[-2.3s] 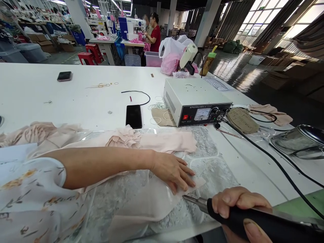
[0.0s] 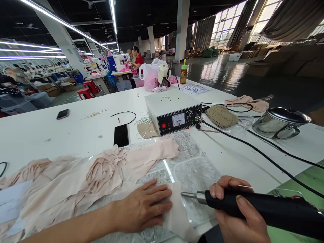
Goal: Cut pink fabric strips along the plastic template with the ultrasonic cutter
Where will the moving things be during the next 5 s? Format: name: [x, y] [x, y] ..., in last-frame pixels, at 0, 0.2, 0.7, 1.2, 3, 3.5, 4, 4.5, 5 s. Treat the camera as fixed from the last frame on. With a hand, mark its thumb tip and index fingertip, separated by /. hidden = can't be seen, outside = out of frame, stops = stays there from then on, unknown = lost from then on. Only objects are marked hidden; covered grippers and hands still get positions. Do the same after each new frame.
black handheld ultrasonic cutter: [263, 207] [258, 201] [248, 195] [243, 191] hidden hidden [234, 186] stops
sheer pale pink fabric strip: [173, 209] [173, 208] [174, 204] stops
left hand: [163, 224]/[172, 207] [165, 222]/[173, 205] [167, 202]/[178, 195] [166, 204]/[176, 196] [165, 203]/[175, 198] [167, 203]/[174, 198] [166, 204]/[175, 198] [166, 204]/[175, 199] [167, 202]/[176, 196]
right hand: [238, 195]/[233, 187] [234, 190]/[229, 182] [228, 185]/[221, 180] [229, 184]/[223, 180] unknown

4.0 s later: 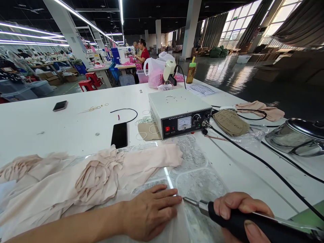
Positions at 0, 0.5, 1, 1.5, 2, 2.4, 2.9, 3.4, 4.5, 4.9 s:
black handheld ultrasonic cutter: [262, 226] [264, 227] [264, 223] outside outside [283, 239] [282, 237] outside outside outside
sheer pale pink fabric strip: [176, 221] [176, 222] [174, 223] [177, 227] [178, 228] [178, 226] [179, 228] [179, 231] [176, 231] [178, 233]
left hand: [166, 223]/[177, 217] [166, 224]/[176, 217] [168, 222]/[179, 215] [170, 224]/[185, 211] [177, 234]/[186, 217] [177, 236]/[186, 217] [179, 239]/[186, 221] [179, 237]/[187, 223] [171, 228]/[178, 216] [174, 229]/[182, 217]
right hand: [250, 216]/[246, 214] [248, 211]/[244, 210] [241, 208]/[240, 206] [260, 232]/[250, 224] [264, 240]/[254, 231] [251, 215]/[247, 210] [246, 213]/[244, 207] [260, 229]/[253, 224] outside/[265, 239] [264, 240]/[255, 230]

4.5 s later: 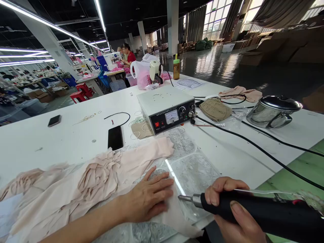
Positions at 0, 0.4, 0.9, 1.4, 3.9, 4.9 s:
black handheld ultrasonic cutter: [257, 211] [258, 209] [258, 209] [266, 212] [240, 200] [241, 195]
left hand: [167, 208]/[172, 197] [168, 207]/[175, 196] [166, 206]/[175, 199] [165, 203]/[177, 196] [167, 209]/[177, 203] [167, 208]/[176, 202]
right hand: [235, 197]/[229, 193] [229, 195]/[224, 190] [232, 197]/[225, 192] [236, 197]/[228, 190] [233, 194]/[233, 190] [222, 186]/[222, 181]

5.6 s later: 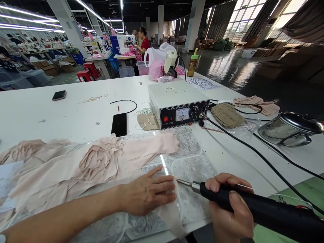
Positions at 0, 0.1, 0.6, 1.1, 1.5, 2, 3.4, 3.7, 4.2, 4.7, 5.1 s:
black handheld ultrasonic cutter: [257, 207] [257, 208] [256, 211] [253, 220] [251, 221] [264, 233] [264, 231] [261, 226] [268, 228] [263, 220] [263, 235]
sheer pale pink fabric strip: [168, 207] [168, 208] [167, 208] [167, 208] [167, 209] [163, 201] [161, 191] stops
right hand: [232, 192]/[231, 185] [231, 191]/[231, 185] [236, 197]/[234, 190] [242, 212]/[239, 206] [239, 211]/[235, 207] [251, 221]/[248, 211] [239, 212]/[238, 202] [230, 203]/[232, 196] [232, 202]/[233, 195] [229, 198]/[230, 190] [241, 217]/[238, 208]

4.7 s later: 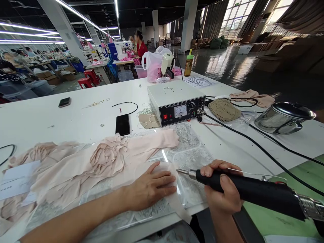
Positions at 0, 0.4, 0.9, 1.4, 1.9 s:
black handheld ultrasonic cutter: [251, 190] [250, 201] [245, 201] [242, 201] [248, 218]
left hand: [168, 192]/[175, 191] [168, 192]/[176, 193] [168, 192]/[176, 193] [168, 192]/[175, 194] [167, 186]/[168, 187]
right hand: [223, 177]/[224, 170] [232, 190]/[230, 184] [228, 190]/[227, 186] [223, 190]/[223, 188] [241, 213]/[234, 208]

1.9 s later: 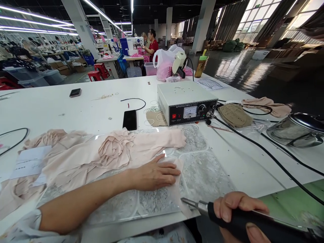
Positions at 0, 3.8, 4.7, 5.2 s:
black handheld ultrasonic cutter: [262, 227] [253, 215] [245, 207] [246, 209]
sheer pale pink fabric strip: [171, 177] [164, 169] stops
left hand: [171, 184]/[172, 186] [174, 214]/[177, 203] [174, 215]/[178, 203] [173, 217]/[178, 203]
right hand: [255, 221]/[247, 215] [248, 210]/[243, 203] [236, 199]/[234, 194] [232, 199]/[231, 198]

